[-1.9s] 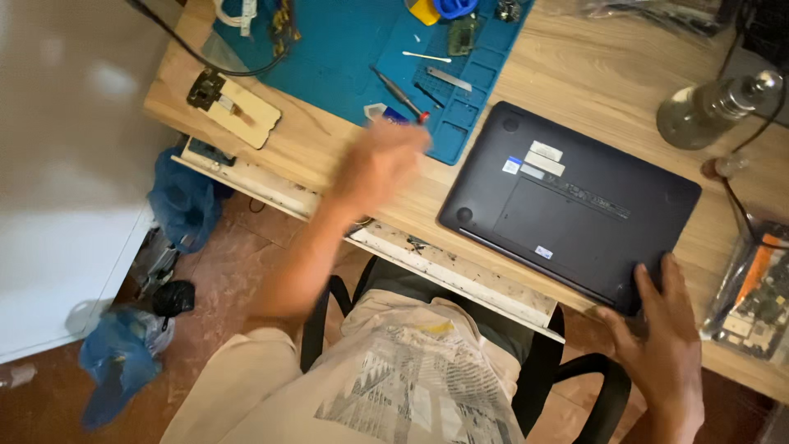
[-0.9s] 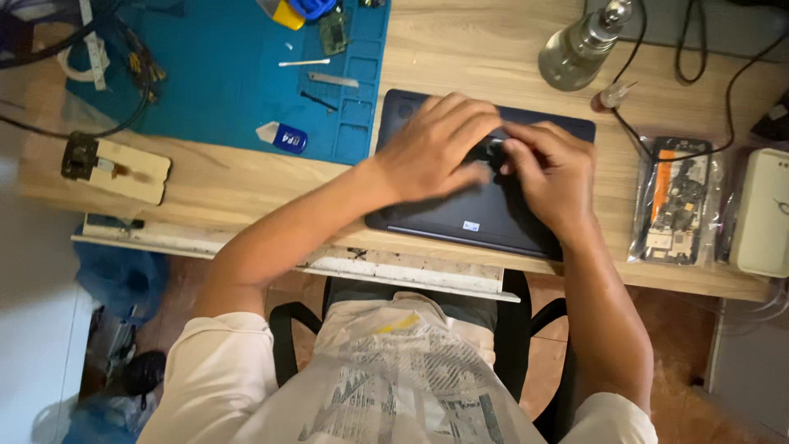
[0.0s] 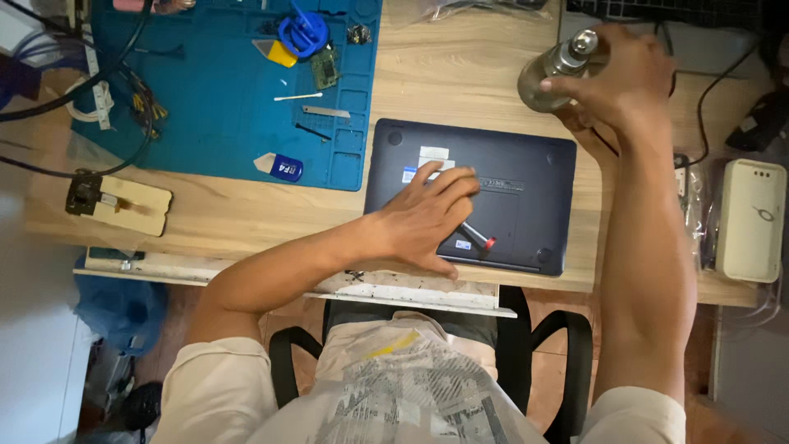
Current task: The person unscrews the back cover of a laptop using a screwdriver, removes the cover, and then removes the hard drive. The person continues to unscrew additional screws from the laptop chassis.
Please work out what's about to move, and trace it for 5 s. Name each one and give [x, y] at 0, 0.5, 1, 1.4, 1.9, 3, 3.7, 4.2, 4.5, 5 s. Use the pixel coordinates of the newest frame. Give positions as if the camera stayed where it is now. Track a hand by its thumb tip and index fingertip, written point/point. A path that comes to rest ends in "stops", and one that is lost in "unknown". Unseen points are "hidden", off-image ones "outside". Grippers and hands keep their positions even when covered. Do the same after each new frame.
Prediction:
dark navy laptop: [471, 197] [469, 182] [470, 170] [473, 161] stops
silver screwdriver with red cap: [470, 231] [470, 213] [470, 198] [475, 184] [488, 148] [549, 157] [518, 213] [503, 210] [497, 205] [485, 197]
glass bottle with metal top: [557, 74] [626, 46] [670, 112] [689, 110] [699, 105] stops
left hand: [454, 280]/[458, 208] [457, 259]/[459, 194] [459, 248]/[457, 184] [460, 242]/[458, 177] [479, 163]/[474, 158] [458, 231]/[466, 211] [455, 230]/[463, 211] [454, 227]/[462, 210] [455, 228]/[465, 211] [462, 223]/[463, 199]
right hand: [542, 87]/[588, 40] [623, 43]/[691, 10] [656, 116]/[692, 113] [674, 110]/[715, 112] [501, 176]/[516, 109] [549, 156]/[542, 143] [510, 215]/[507, 213] [501, 214]/[503, 218] [481, 193]/[490, 206] [491, 208]/[476, 187]

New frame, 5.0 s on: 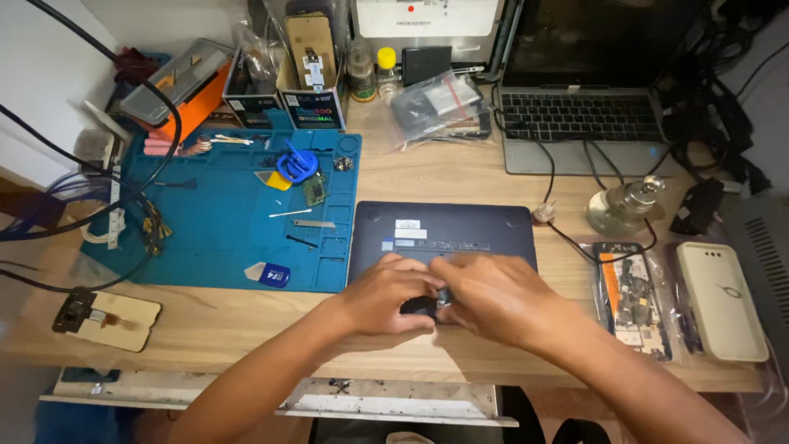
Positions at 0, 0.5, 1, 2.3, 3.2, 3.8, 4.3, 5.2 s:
silver screwdriver with red cap: [444, 294] hidden hidden hidden [445, 289] [519, 271] [513, 283] [519, 280]
left hand: [435, 323]/[435, 300] [437, 319]/[428, 302] [436, 315]/[433, 302] [439, 317]/[438, 301] [434, 317]/[433, 300] [437, 317]/[438, 315] [441, 327]/[443, 306] [434, 301]/[435, 294]
right hand: [457, 305]/[440, 286] [455, 293]/[440, 275] [454, 291]/[434, 280] [452, 293]/[444, 280] [459, 309]/[452, 295] [515, 277]/[515, 264] [508, 280]/[517, 274] [520, 275]/[525, 276]

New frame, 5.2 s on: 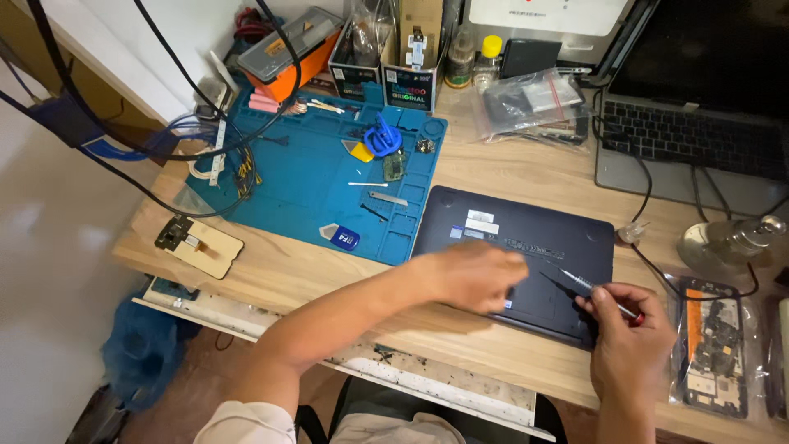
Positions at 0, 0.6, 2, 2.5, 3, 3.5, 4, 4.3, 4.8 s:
silver screwdriver with red cap: [597, 294] [585, 297] [592, 292] [593, 295] [593, 296] [598, 293] [566, 206] [549, 213] [548, 211]
left hand: [501, 294]/[503, 288] [502, 163]/[501, 171] [503, 301]/[523, 274] [500, 309]/[544, 284] [514, 304]/[535, 284] [509, 317]/[549, 258] [495, 316]/[547, 269] [497, 326]/[549, 280] [528, 322]/[550, 299]
right hand: [599, 289]/[605, 291] [586, 293]/[592, 294] [603, 291]/[611, 291] [603, 292]/[609, 293] [596, 289]/[603, 289] [604, 290]/[607, 291] [561, 198]/[568, 200] [543, 205]/[549, 200] [539, 208]/[544, 204]

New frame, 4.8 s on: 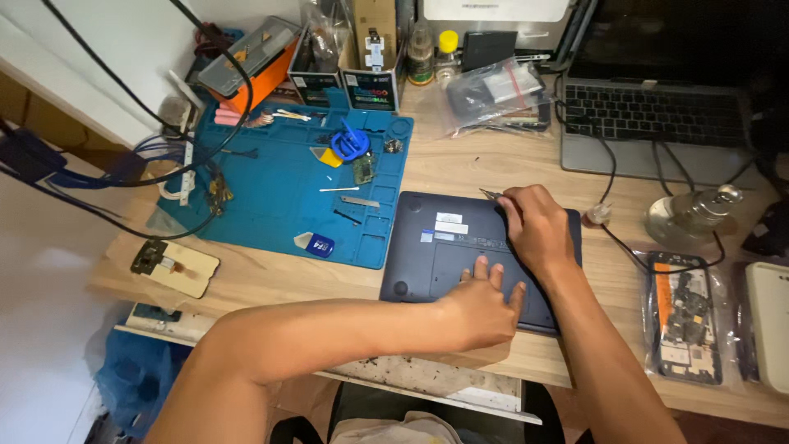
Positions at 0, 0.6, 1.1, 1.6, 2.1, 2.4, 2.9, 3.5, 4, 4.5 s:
blue pry tool with metal tip: [314, 244] [314, 244] [309, 249] [417, 232] [502, 315] [491, 315] [470, 312] stops
left hand: [498, 312]/[519, 287] [493, 316]/[503, 287] [328, 256]/[302, 239] [418, 221]/[420, 226] [474, 253]/[479, 223] [471, 253]/[476, 222] [454, 301]/[470, 280] [453, 309]/[471, 276] [456, 310]/[469, 272] [460, 304]/[470, 276]
right hand: [500, 199]/[503, 195] [497, 200]/[503, 199] [505, 190]/[505, 180] [451, 253]/[454, 213] [492, 316]/[492, 312] [487, 312]/[485, 309] [481, 315]/[475, 312] [469, 329]/[463, 314] [482, 318]/[476, 322] [469, 322]/[462, 311]

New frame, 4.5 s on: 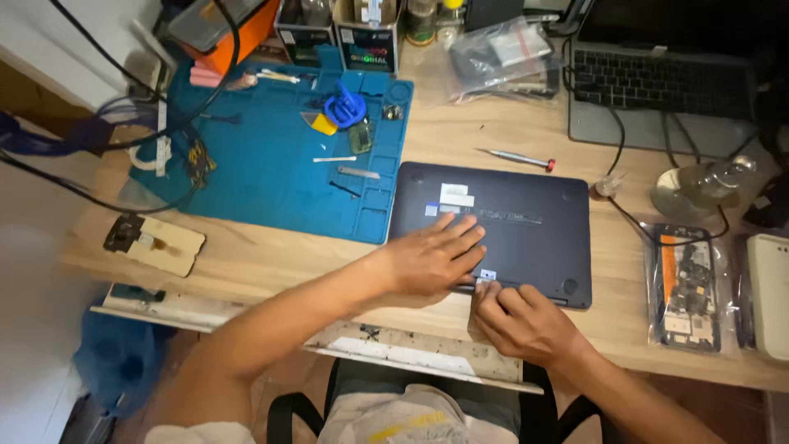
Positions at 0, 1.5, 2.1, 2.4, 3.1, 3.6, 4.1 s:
silver screwdriver with red cap: [518, 158] [518, 158] [518, 158] [518, 158] [518, 158] [511, 154] [560, 182]
blue pry tool with metal tip: [483, 286] [585, 261] [582, 262] [579, 257] [489, 185] [436, 142] [436, 142]
rectangular laptop drive cover: [489, 253] [493, 258] [279, 175] [283, 183] stops
left hand: [472, 279]/[481, 249] [482, 264]/[488, 256] [262, 179]/[251, 164] [267, 180]/[248, 160] [425, 186]/[424, 173] [426, 192]/[424, 178] [434, 206]/[433, 189]
right hand: [484, 296]/[477, 285] [568, 249]/[568, 244] [564, 249]/[564, 245] [557, 250]/[566, 241] [456, 149]/[443, 135] [519, 162]/[515, 151] [550, 189]/[568, 175]

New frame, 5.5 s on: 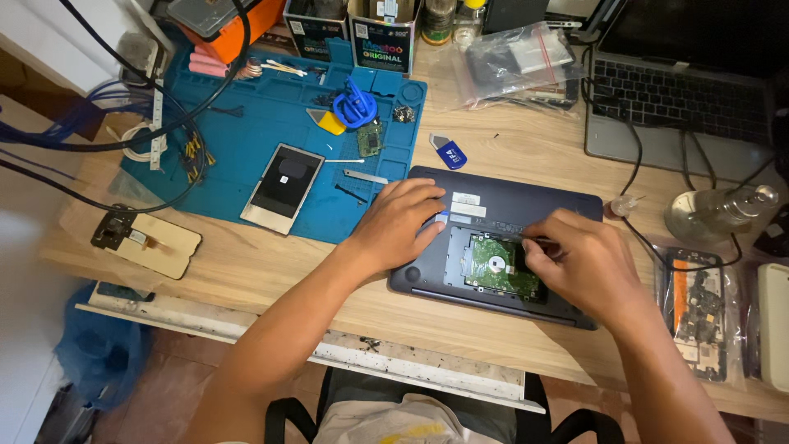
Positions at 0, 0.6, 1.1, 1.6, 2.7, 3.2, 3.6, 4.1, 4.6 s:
silver screwdriver with red cap: [538, 239] [485, 220] hidden hidden hidden [514, 208] [543, 218] [569, 230] [591, 241]
left hand: [441, 224]/[443, 209] [442, 225]/[442, 209] [468, 223]/[473, 206] [458, 229]/[462, 217] [466, 228]/[465, 223] [473, 219]/[475, 220] [492, 244]/[491, 224] [490, 206]/[483, 209] [492, 204]/[479, 214]
right hand: [527, 242]/[526, 239] [496, 226]/[500, 225] [499, 235]/[490, 211] [507, 231]/[503, 217] [514, 231]/[500, 210] [518, 236]/[510, 210] [533, 231]/[528, 216] [576, 239]/[575, 236] [574, 244]/[576, 236]

